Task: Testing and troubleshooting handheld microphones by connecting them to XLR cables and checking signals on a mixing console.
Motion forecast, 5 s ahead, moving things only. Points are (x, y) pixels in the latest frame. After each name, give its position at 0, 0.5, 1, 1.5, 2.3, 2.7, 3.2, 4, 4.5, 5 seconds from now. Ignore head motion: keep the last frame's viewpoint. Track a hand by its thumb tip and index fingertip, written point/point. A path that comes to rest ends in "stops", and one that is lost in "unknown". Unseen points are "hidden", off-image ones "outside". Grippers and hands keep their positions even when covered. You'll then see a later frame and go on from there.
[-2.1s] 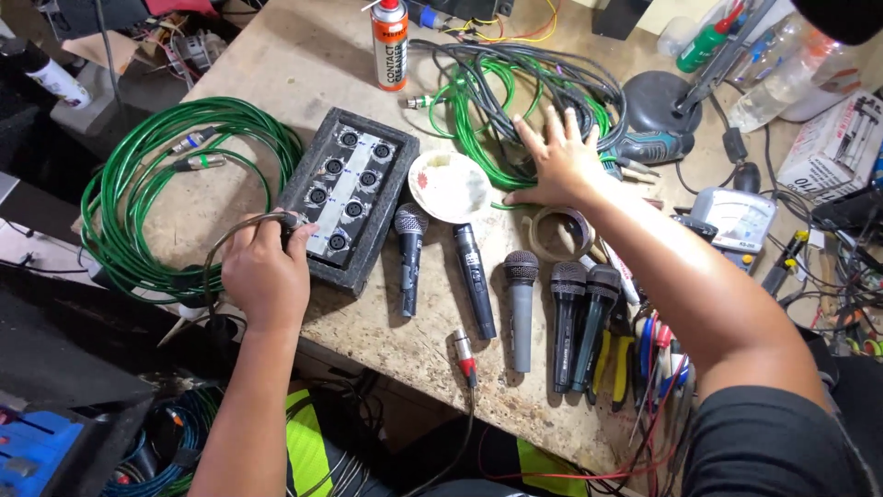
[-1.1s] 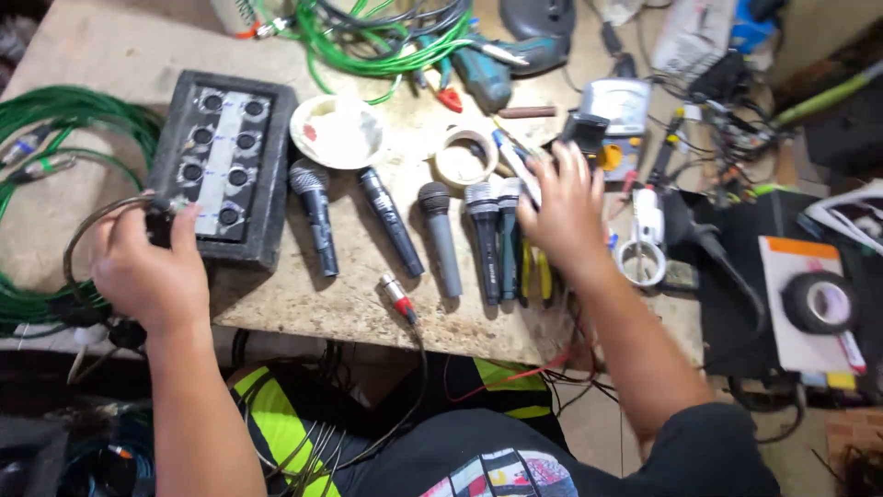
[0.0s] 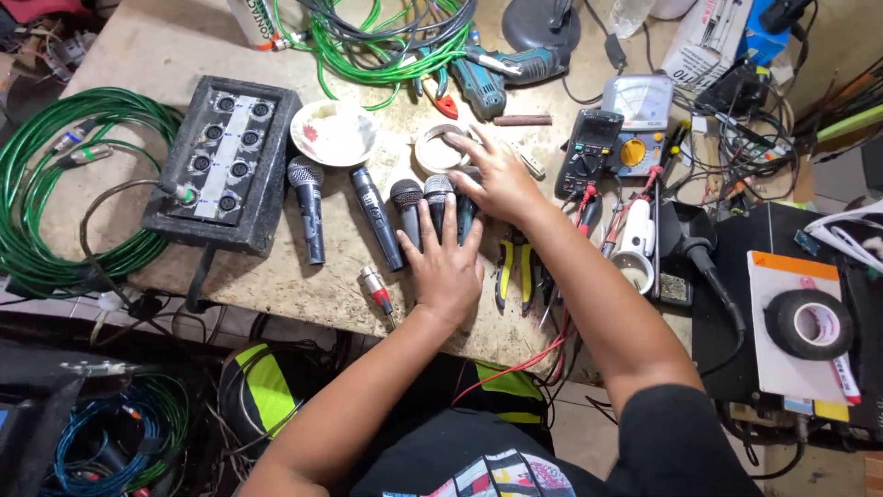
brown XLR cable with red connector: (378, 291) (378, 291) (378, 291) (378, 291) (378, 291) (378, 291) (378, 291) (378, 291) (378, 291) (413, 239)
grey microphone with dark grille: (410, 211) (381, 193) (377, 156) (381, 173) (381, 173) (373, 165) (361, 148) (357, 141) stops
black microphone with silver grille: (439, 204) (405, 183) (403, 150) (414, 163) (414, 163) (405, 151) (391, 139) (389, 133) (382, 134) (382, 134)
dark teal microphone with silver grille: (466, 207) (435, 173) (432, 140) (438, 152) (438, 152) (430, 136) (419, 124) (417, 127) (406, 133) (406, 133)
black microphone body without grille: (377, 218) (377, 218) (377, 218) (377, 218) (377, 218) (360, 178) (335, 157) (335, 177) stops
white bowl: (333, 133) (333, 133) (333, 133) (335, 117) (341, 88) (326, 86) (326, 86) (327, 69) (325, 74) (322, 80)
masking tape roll: (443, 149) (518, 131) (536, 82) (533, 90) stops
yellow-handled wire stripper: (515, 265) (515, 265) (515, 265) (523, 273) (538, 239) stops
white marker with blue cap: (531, 159) (563, 148) (555, 143) (547, 138) stops
left hand: (476, 261)/(479, 222) (449, 226)/(451, 189) (446, 194)/(446, 157) (370, 135)/(376, 103) (334, 134)/(335, 108) (387, 269)/(382, 232) (368, 237)/(358, 214) (330, 110)/(336, 121) unknown
right hand: (457, 177)/(454, 149) (508, 166)/(508, 146) (533, 126)/(525, 98) (512, 247)/(500, 219) (408, 236)/(418, 179) (383, 237)/(395, 178) (368, 210)/(384, 150) (382, 200)/(374, 165) (384, 259)/(399, 251) (406, 253)/(415, 236)

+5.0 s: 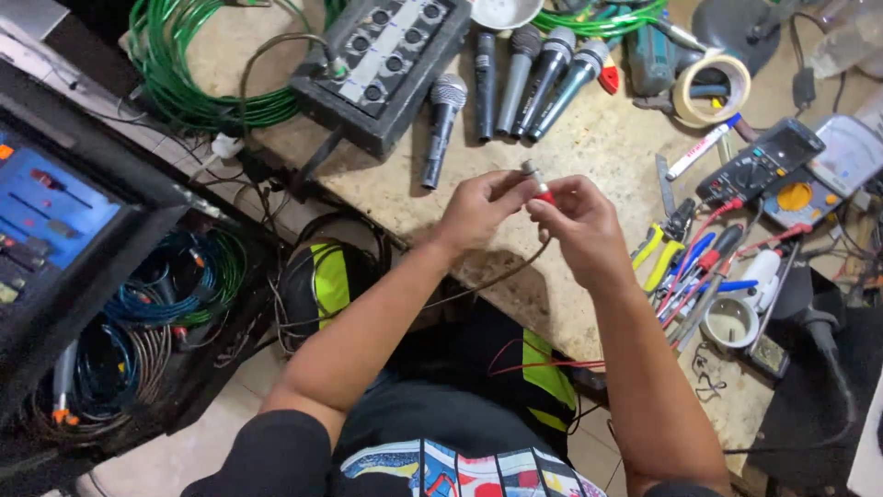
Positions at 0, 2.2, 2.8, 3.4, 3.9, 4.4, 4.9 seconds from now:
brown XLR cable with red connector: (541, 191) (667, 29) (581, 150) (547, 191) (541, 192) (542, 185) (537, 194)
right hand: (530, 202)/(542, 189) (718, 156)/(718, 149) (589, 167)/(562, 163) (544, 206)/(536, 213) (535, 210)/(537, 202) (538, 205)/(550, 189) (536, 209)/(541, 198)

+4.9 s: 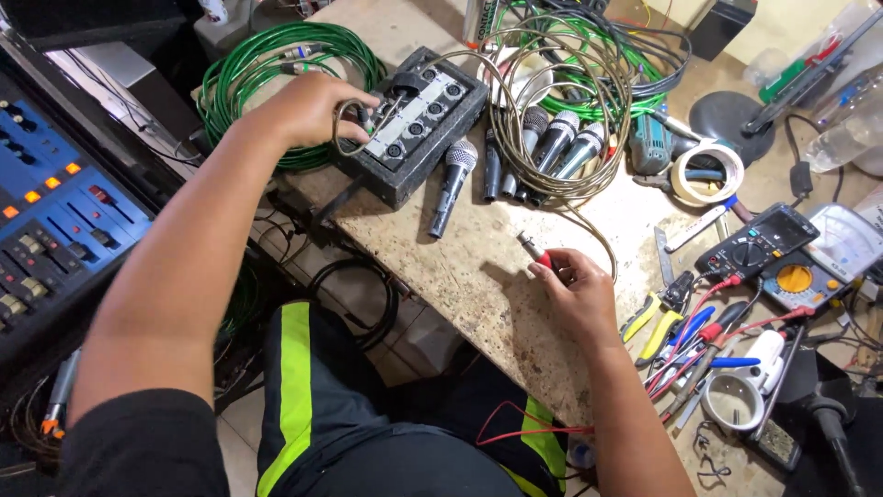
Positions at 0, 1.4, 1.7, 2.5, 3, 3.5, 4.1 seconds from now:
brown XLR cable with red connector: (537, 254) (522, 264) (526, 270) (528, 280) stops
dark teal microphone with silver grille: (575, 159) (575, 159) (575, 159) (584, 141) stops
teal cordless drill: (651, 141) (651, 141) (651, 141) (665, 119) (808, 129) outside outside
left hand: (364, 141)/(377, 105) (295, 59)/(334, 48) (413, 55)/(421, 50) (581, 182)/(596, 167) (579, 185)/(597, 163) (584, 188)/(598, 166) (573, 180)/(588, 164)
right hand: (533, 267)/(540, 257) (536, 274)/(539, 266) (549, 257)/(561, 245) (645, 131)/(682, 118) (827, 141)/(854, 112) outside (868, 275)/outside

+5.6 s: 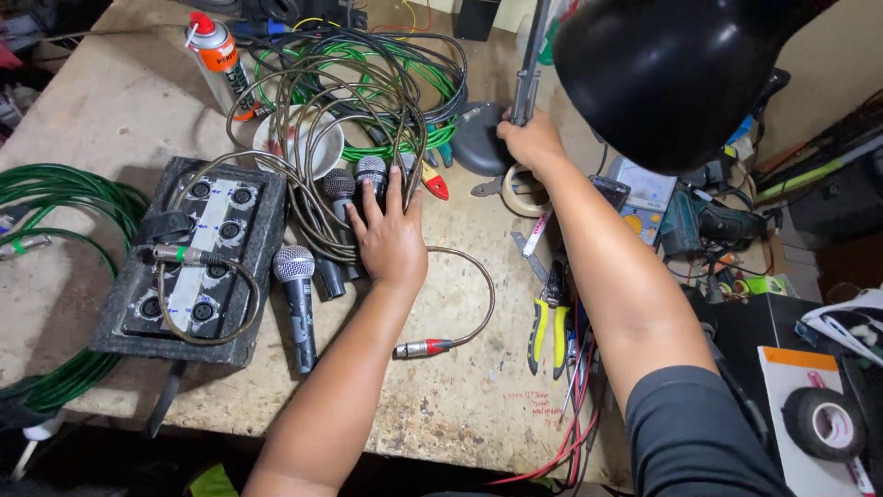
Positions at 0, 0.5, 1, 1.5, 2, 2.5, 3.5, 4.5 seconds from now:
black microphone with silver grille: (371, 185) (372, 187) (373, 187) (375, 185) (368, 186) (365, 185) (373, 188) (280, 450)
dark teal microphone with silver grille: (406, 177) (407, 181) (407, 185) (407, 176) (402, 177) (398, 182) (407, 186) (332, 408)
masking tape roll: (524, 191) (555, 203) stops
paintbrush with red-tipped handle: (433, 182) (433, 182) hidden hidden hidden (431, 141) (589, 216) hidden
teal-handled pliers: (439, 155) (439, 155) (429, 159) (436, 151) hidden hidden (611, 201) hidden
left hand: (412, 215)/(418, 195) (412, 217)/(418, 194) (408, 213)/(407, 189) (409, 211)/(403, 182) (405, 207)/(402, 185) (399, 200)/(398, 182) (423, 229)/(418, 197) outside
right hand: (501, 125)/(505, 117) (486, 207)/(482, 189) (433, 185)/(437, 159) (449, 175)/(455, 157) (443, 163)/(444, 154) (453, 144)/(440, 117) (631, 241)/(621, 201) unknown

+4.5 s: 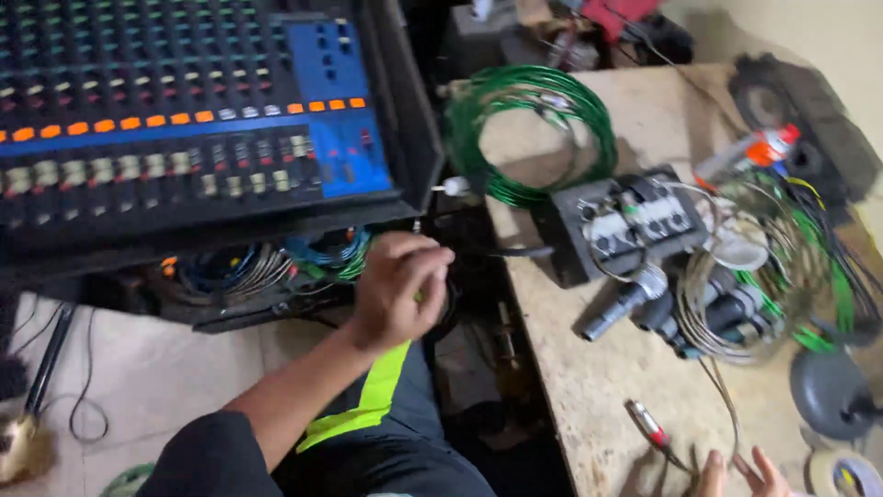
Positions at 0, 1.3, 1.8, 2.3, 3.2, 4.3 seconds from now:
left hand: (437, 268)/(448, 255) (222, 162)/(216, 148) (224, 164)/(215, 148) (475, 389)/(487, 345) (527, 442)/(532, 368) (536, 459)/(553, 389)

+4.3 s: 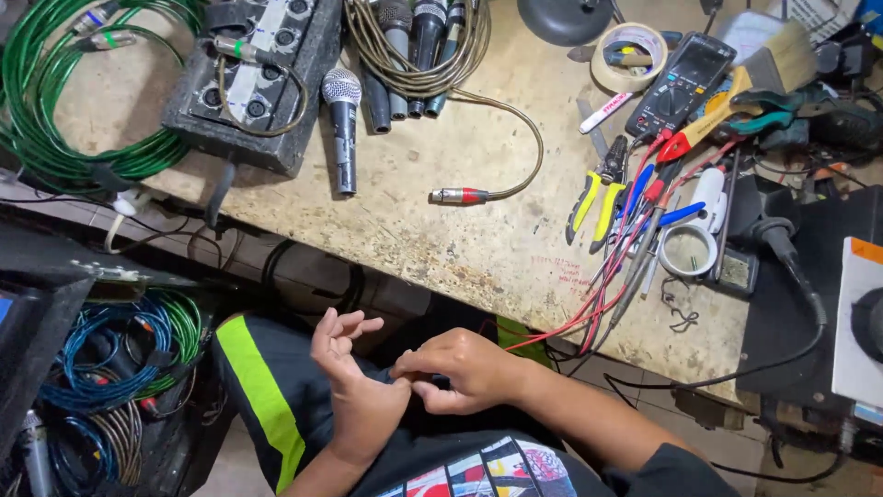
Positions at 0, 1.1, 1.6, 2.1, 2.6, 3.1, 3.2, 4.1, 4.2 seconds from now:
brown XLR cable with red connector: (459, 196) (454, 213) (443, 217) (447, 209) (445, 209) (435, 210) (436, 210) (442, 214) (442, 214)
left hand: (400, 358)/(334, 313) (439, 207)/(437, 185) (446, 210)/(448, 188) (441, 204)/(440, 179) (432, 212)/(430, 190) (429, 209)/(429, 188) (432, 206)/(431, 187) (440, 213)/(437, 191) (441, 213)/(439, 192)
right hand: (414, 383)/(392, 375) (464, 210)/(469, 243) (448, 236)/(441, 245) (468, 210)/(450, 221) (439, 234)/(447, 195) (439, 224)/(434, 214) (444, 225)/(437, 222) (448, 229)/(447, 204) (449, 228)/(446, 211)

